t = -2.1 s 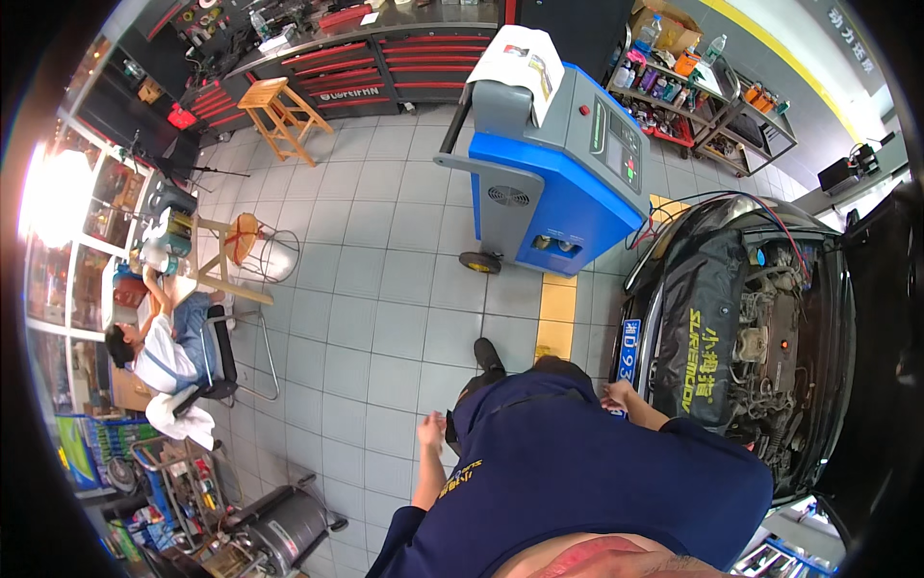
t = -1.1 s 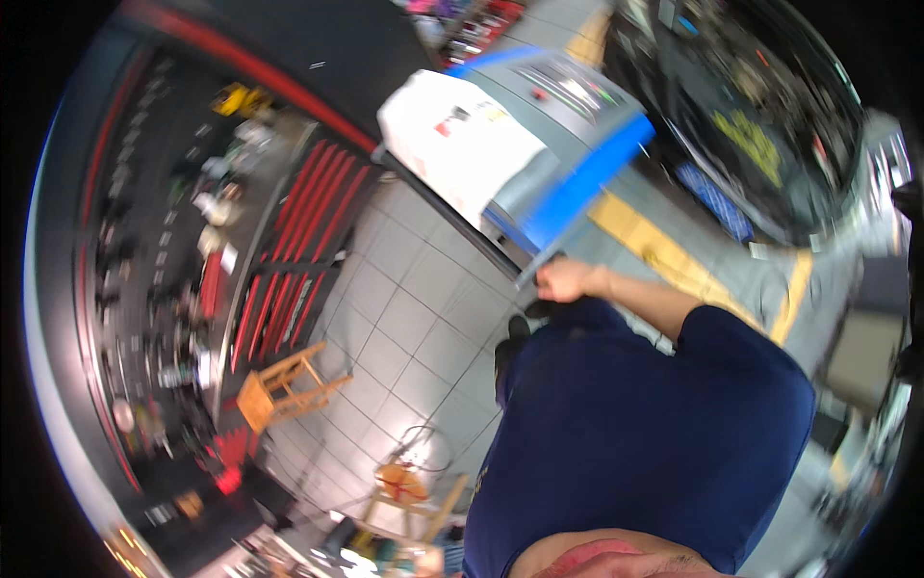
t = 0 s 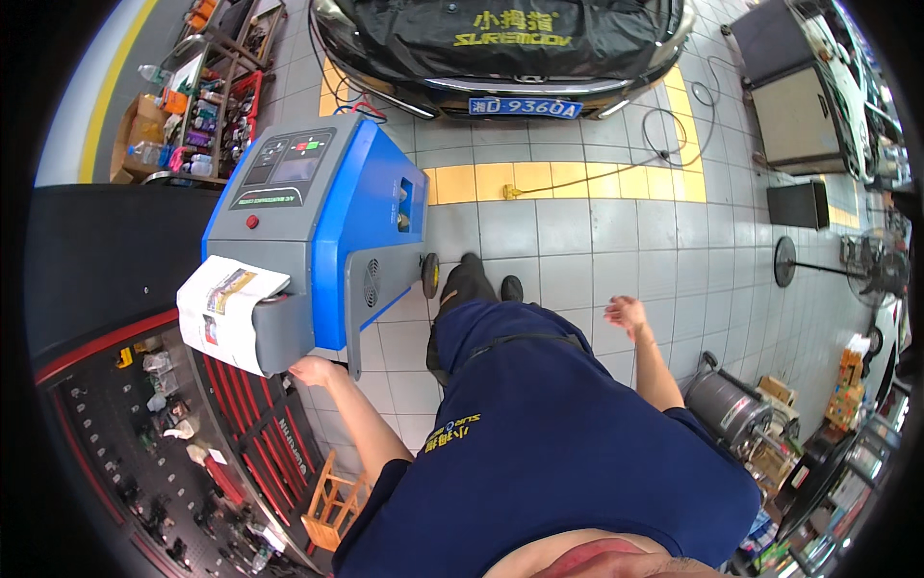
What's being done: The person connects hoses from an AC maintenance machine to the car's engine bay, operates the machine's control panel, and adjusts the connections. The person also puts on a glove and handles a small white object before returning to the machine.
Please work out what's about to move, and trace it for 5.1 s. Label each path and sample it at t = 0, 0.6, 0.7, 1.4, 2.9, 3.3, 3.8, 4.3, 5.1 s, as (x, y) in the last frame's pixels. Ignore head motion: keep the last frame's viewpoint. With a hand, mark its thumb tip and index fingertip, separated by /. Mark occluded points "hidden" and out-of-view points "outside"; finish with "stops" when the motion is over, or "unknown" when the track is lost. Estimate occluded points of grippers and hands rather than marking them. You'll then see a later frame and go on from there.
blue and grey AC maintenance machine: (318, 238) (317, 254) (317, 254) (320, 257) (320, 249) (316, 244) (312, 219) (314, 227) (321, 226)
left hand: (287, 360)/(294, 355) (326, 383)/(324, 381) (326, 383)/(323, 381) (322, 384)/(326, 382) (316, 373)/(321, 365) (328, 366)/(323, 365) (324, 341)/(329, 343) (354, 395)/(365, 387) (298, 411)/(306, 412)
right hand: (614, 298)/(609, 303) (601, 208)/(600, 215) (597, 197)/(597, 205) (573, 177)/(575, 184) (604, 207)/(606, 214) (565, 175)/(571, 180) (387, 119)/(392, 125) (245, 262)/(256, 248) (280, 254)/(304, 254)

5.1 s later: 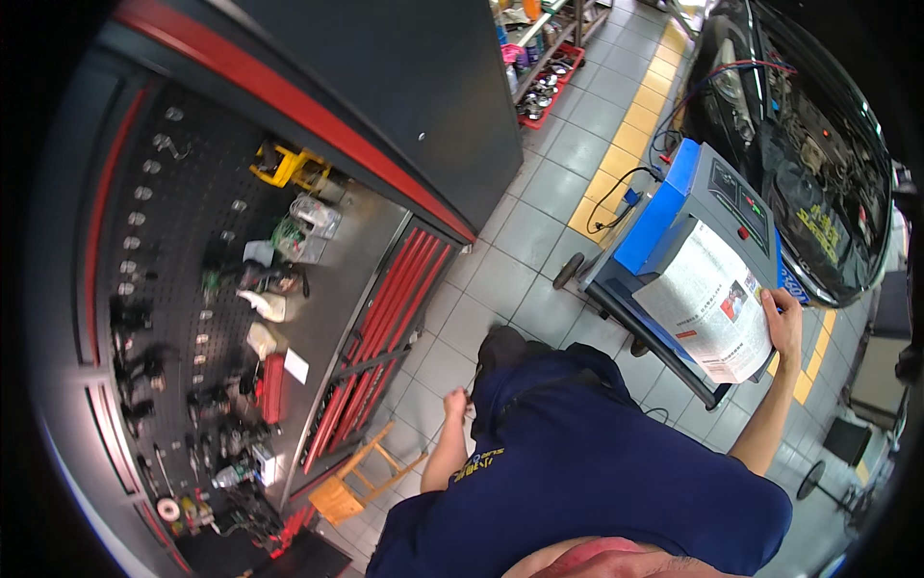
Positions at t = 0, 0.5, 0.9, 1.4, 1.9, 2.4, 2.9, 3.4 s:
black power cord with plug: (606, 205) (606, 205) (606, 205) (606, 205) (606, 205) (609, 199) (610, 213) (599, 226)
left hand: (461, 385)/(467, 391) (460, 225)/(460, 236) (516, 156)/(514, 166) (598, 92)/(593, 98) (667, 116)/(662, 117) (666, 188)/(666, 189) (652, 233)/(654, 242) (648, 234)/(650, 241)
right hand: (764, 291)/(766, 303) (762, 293)/(765, 313) (746, 218)/(752, 228) (695, 133)/(702, 141) (665, 154)/(660, 161) (617, 189)/(615, 188) (603, 191)/(598, 196) (605, 211)/(596, 223)

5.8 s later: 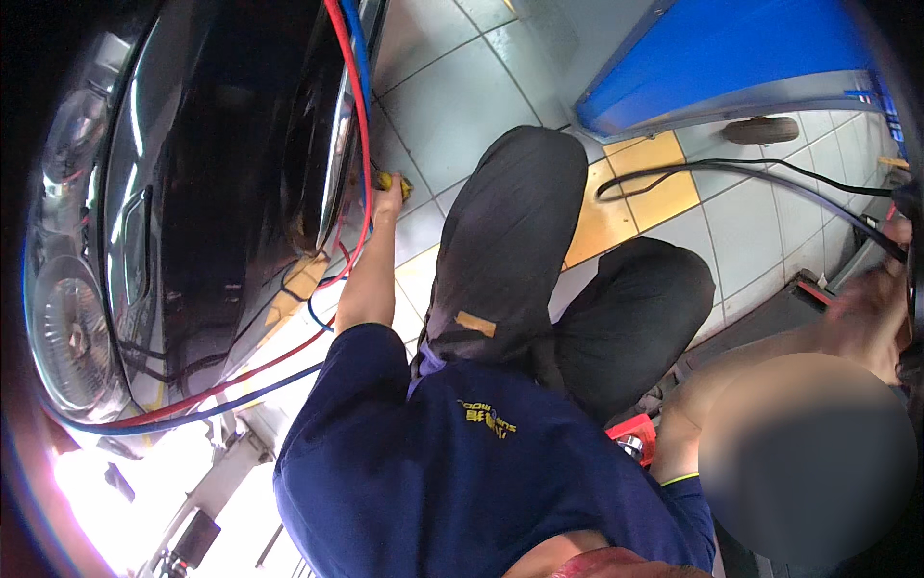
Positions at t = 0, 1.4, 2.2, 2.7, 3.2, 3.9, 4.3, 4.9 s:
yellow extension cord socket: (393, 184) (525, 122) (514, 128) (510, 128) (504, 129) (508, 121) (508, 124) (497, 101)
black power cord with plug: (808, 195) (601, 120) (563, 112) (556, 114) (549, 117) (551, 111) (539, 115) (541, 117)
left hand: (399, 174)/(374, 184) (518, 102)/(523, 99) (515, 105)/(510, 107) (511, 104)/(505, 109) (507, 104)/(504, 109) (508, 96)/(505, 99) (507, 96)/(503, 102) (496, 92)/(478, 105)

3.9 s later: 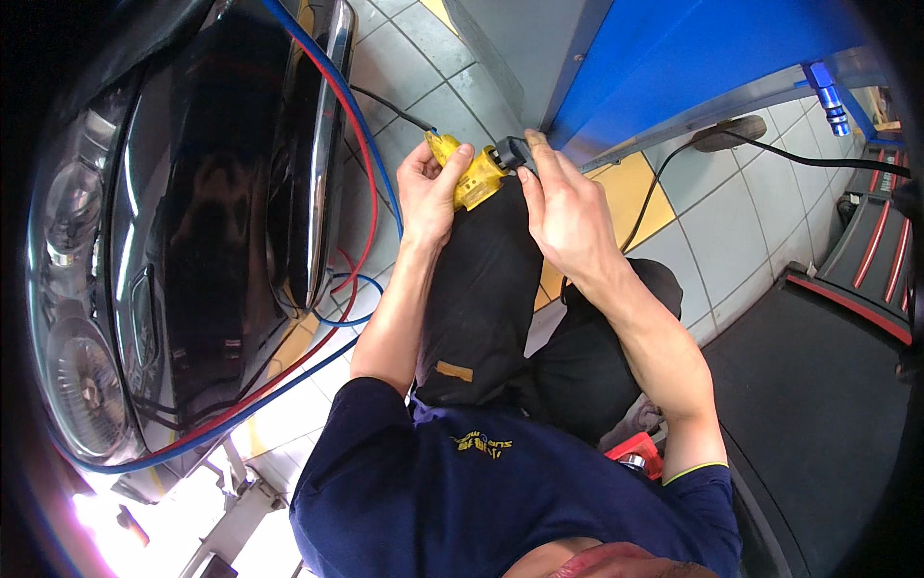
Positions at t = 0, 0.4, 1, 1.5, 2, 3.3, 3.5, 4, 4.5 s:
yellow extension cord socket: (469, 172) (471, 173) (468, 144) (472, 153) (472, 153) (472, 153) (472, 153) (472, 153) hidden
black power cord with plug: (514, 153) (505, 157) (509, 157) (516, 170) (547, 236) (547, 236) (547, 236) (547, 236) hidden
pink cloth: hidden hidden hidden hidden outside (694, 564) outside hidden hidden
left hand: (467, 148)/(465, 151) (468, 146)/(465, 153) (466, 136)/(451, 150) (466, 116)/(461, 131) unknown
right hand: (524, 173)/(529, 138) (514, 173)/(523, 137) (512, 189)/(537, 167) (533, 197)/(548, 189) (606, 547)/(594, 542) (695, 544)/(694, 544) (708, 545)/(701, 548) unknown

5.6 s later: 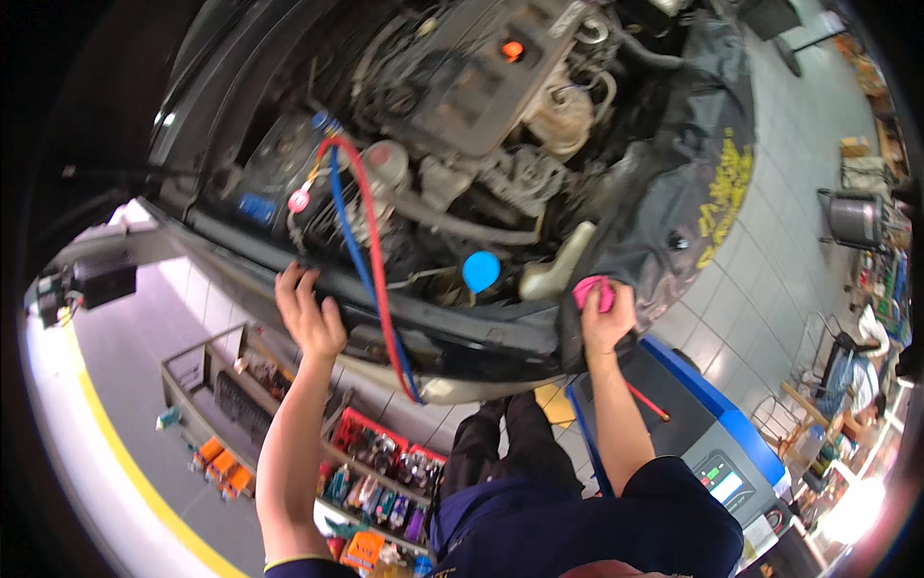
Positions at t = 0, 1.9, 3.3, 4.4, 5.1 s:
left hand: (329, 298)/(313, 271) (330, 291)/(313, 263) (330, 298)/(312, 271) (336, 297)/(318, 269) (323, 279)/(305, 251)

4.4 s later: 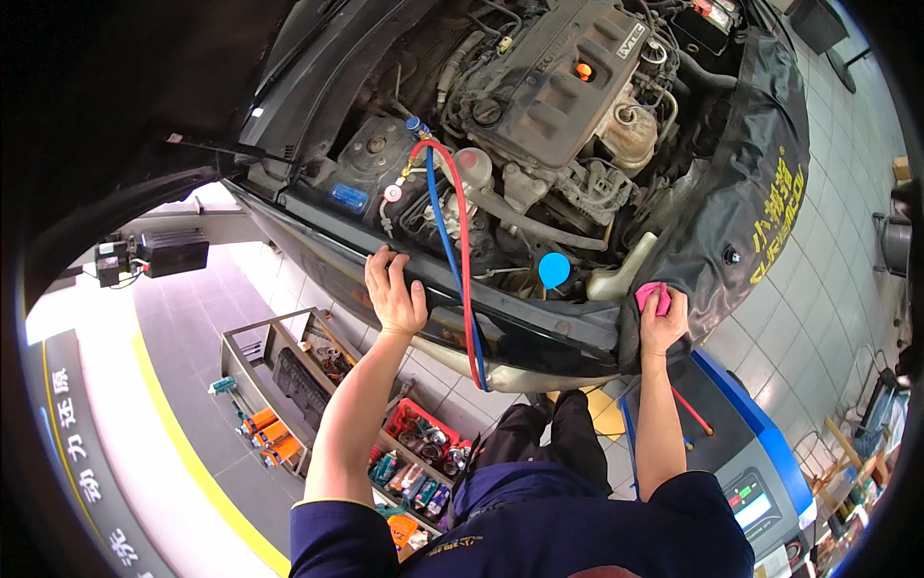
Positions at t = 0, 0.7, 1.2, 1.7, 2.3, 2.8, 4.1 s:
pink cloth: (653, 298) (651, 296) (685, 500) (701, 498) (704, 492) stops
left hand: (420, 282)/(405, 255) (409, 264)/(393, 239) (396, 241)/(384, 221) (400, 239)/(389, 219) stops
right hand: (660, 290)/(665, 290) (657, 298)/(663, 297) (692, 504)/(692, 501) (703, 497)/(715, 499) (731, 485)/(720, 499) (736, 477)/(720, 494) (748, 472)/(726, 479)

